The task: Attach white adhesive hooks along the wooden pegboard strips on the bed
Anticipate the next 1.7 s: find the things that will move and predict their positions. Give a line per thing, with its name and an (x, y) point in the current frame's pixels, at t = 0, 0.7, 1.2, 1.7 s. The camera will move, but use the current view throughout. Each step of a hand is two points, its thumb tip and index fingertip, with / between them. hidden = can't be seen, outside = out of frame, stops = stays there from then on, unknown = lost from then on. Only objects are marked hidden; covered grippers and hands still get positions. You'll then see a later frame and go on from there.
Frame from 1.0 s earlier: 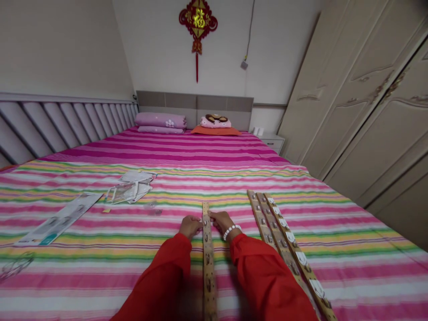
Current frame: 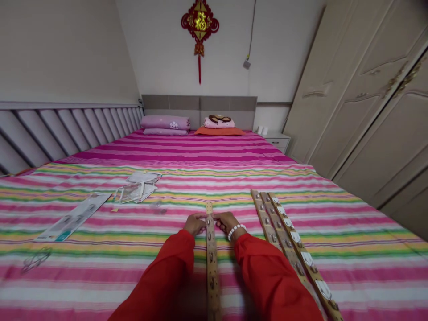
small clear hook: (160, 210) (160, 210) (157, 207) (168, 219)
left hand: (208, 225)/(210, 217) (209, 220)/(204, 221) (169, 211)/(168, 209) (178, 217)/(175, 217)

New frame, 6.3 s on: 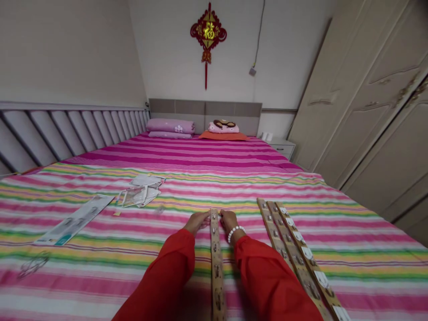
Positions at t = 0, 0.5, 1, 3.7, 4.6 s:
left hand: (213, 212)/(210, 217) (204, 240)/(206, 229) (196, 275)/(201, 256) outside outside/(202, 317)

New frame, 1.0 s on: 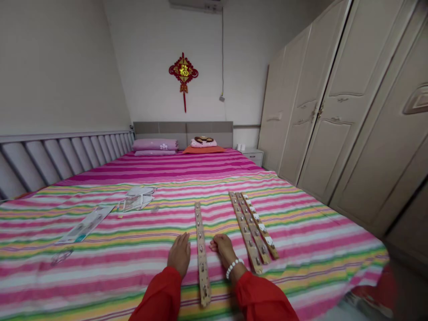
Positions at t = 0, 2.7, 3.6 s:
left hand: (187, 244)/(190, 234) (183, 277)/(153, 251) (200, 281)/(192, 263)
right hand: (211, 237)/(215, 239) (241, 281)/(266, 245) (240, 260)/(236, 268)

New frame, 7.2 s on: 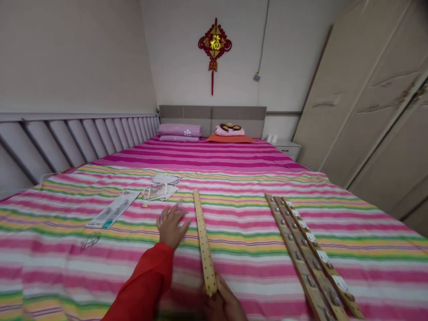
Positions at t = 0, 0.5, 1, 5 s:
left hand: (187, 220)/(186, 212) (176, 219)/(174, 214) (209, 241)/(205, 236) (171, 194)/(169, 198)
right hand: (217, 277)/(210, 276) outside outside/(321, 311) unknown

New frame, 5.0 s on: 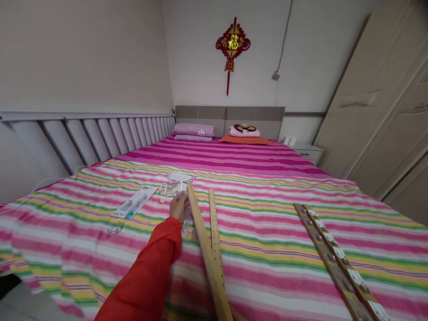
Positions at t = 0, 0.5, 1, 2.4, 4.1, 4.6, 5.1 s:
wooden pegboard strip: hidden (229, 246) (226, 245) (219, 238) stops
wooden pegboard strip: (325, 254) (325, 254) (325, 254) (329, 265) (202, 233) (218, 238) (236, 243)
left hand: (188, 191)/(185, 195) (203, 212)/(198, 201) (221, 272)/(225, 255) (218, 277)/(217, 257) (197, 198)/(196, 200) (189, 192)/(189, 195) (197, 201)/(194, 193)

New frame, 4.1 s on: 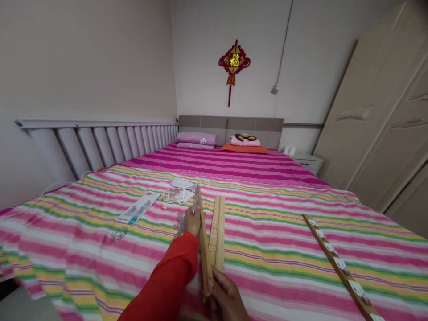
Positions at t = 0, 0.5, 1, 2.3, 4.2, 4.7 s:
wooden pegboard strip: (203, 241) (220, 246) (237, 251) (231, 248) stops
wooden strip for white hooks: (336, 262) (336, 262) (336, 262) (356, 279) hidden hidden
left hand: (199, 205)/(198, 207) (192, 199)/(192, 202) (200, 208)/(197, 200) (226, 268)/(226, 248) unknown

